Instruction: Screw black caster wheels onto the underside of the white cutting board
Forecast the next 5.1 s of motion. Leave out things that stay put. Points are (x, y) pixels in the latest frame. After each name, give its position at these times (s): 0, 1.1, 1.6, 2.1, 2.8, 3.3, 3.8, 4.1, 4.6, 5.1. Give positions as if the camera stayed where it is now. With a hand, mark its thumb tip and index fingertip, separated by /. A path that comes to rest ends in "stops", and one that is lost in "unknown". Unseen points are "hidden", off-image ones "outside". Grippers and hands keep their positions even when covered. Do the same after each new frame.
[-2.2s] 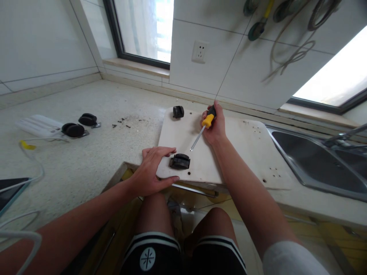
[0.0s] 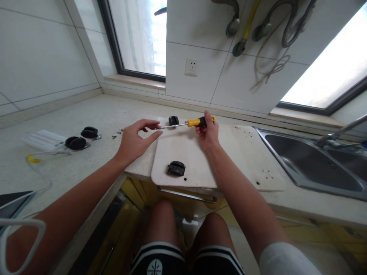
yellow and black screwdriver: (193, 123) (158, 129) (156, 135) (151, 138) (141, 143) (133, 139) (147, 135) (149, 136) (154, 135) (160, 137)
small dark screw: (159, 128) (145, 154) (144, 155) hidden hidden hidden (137, 154) (139, 155) (144, 156) (147, 157)
left hand: (162, 131)/(159, 122) (202, 205)/(208, 201) stops
right hand: (206, 107)/(202, 120) (142, 117)/(163, 119) (141, 119)/(159, 124) unknown

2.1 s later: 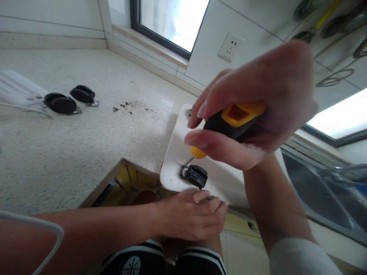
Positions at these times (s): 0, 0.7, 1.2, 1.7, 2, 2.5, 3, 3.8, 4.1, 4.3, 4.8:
yellow and black screwdriver: (216, 142) (220, 160) hidden (219, 138) (216, 138) (216, 136) (221, 142) (223, 140) (227, 142) (220, 132) (225, 152)

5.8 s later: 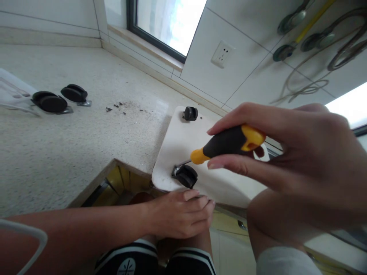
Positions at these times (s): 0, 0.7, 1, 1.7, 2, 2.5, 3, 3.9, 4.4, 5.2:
yellow and black screwdriver: (214, 147) (206, 151) (209, 147) (207, 153) (207, 151) (207, 152) (195, 139) (187, 130) (208, 131) (214, 128)
black caster wheel: (187, 176) (187, 176) (187, 176) (187, 176) (187, 176) (187, 176) (187, 176) (189, 169) (187, 173) (187, 173)
left hand: (203, 220)/(209, 214) (203, 220)/(210, 214) (202, 220)/(210, 214) (202, 221)/(209, 214) (202, 222)/(208, 215) (202, 221)/(209, 214) (207, 224)/(213, 218) (200, 184)/(197, 177) (136, 101)/(133, 104) (115, 110)/(108, 109)
right hand: (208, 158)/(214, 144) (205, 173)/(186, 142) (180, 173)/(209, 160) (188, 164)/(203, 163) (187, 160)/(203, 162) (193, 150)/(207, 166) unknown

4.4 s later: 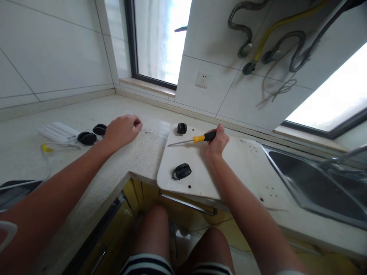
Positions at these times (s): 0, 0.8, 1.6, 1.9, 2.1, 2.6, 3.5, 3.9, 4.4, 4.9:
yellow and black screwdriver: (198, 139) (203, 136) (203, 137) (205, 136) (204, 137) (201, 137) (197, 134) (197, 134) (203, 132) (184, 150)
small dark screw: hidden hidden (138, 129) (169, 141) (166, 140) (162, 139) (167, 141) (167, 141) (168, 139) (166, 180)
left hand: (141, 126)/(140, 129) (127, 136)/(122, 136) (141, 133)/(139, 129) (170, 142)/(167, 139) (167, 143)/(166, 139) (164, 141)/(162, 138) (169, 142)/(166, 140) (168, 142)/(166, 140) (171, 146)/(170, 138) (170, 147)/(172, 143)
right hand: (222, 121)/(209, 134) (229, 119)/(212, 131) (230, 119)/(213, 131) (231, 119)/(216, 132) (231, 118)/(216, 131) (227, 118)/(211, 131) (221, 116)/(205, 129) (217, 118)/(206, 127) (227, 116)/(216, 127) (184, 107)/(188, 135)

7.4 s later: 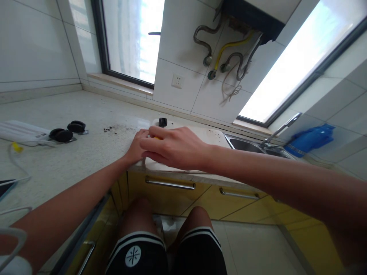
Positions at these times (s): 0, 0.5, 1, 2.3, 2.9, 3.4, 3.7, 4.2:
yellow and black screwdriver: (156, 139) (157, 143) (157, 146) (165, 151) (167, 145) (167, 144) (166, 145) (165, 147)
right hand: (144, 155)/(141, 147) (152, 149)/(145, 140) (159, 145)/(151, 134) (157, 145)/(160, 136) (161, 147)/(171, 140) (162, 145)/(168, 134) (165, 150)/(160, 137) (165, 151)/(158, 138)

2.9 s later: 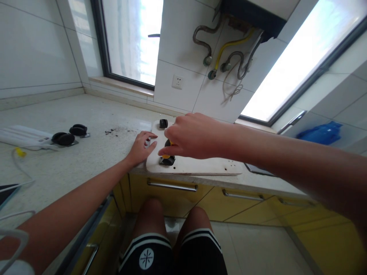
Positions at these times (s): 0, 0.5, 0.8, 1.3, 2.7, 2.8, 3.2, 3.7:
right hand: (161, 148)/(171, 141) (162, 146)/(168, 135) (165, 152)/(160, 138) (165, 153)/(158, 139) (169, 149)/(150, 141) (166, 149)/(157, 140) (168, 152)/(155, 144) (161, 153)/(165, 137)

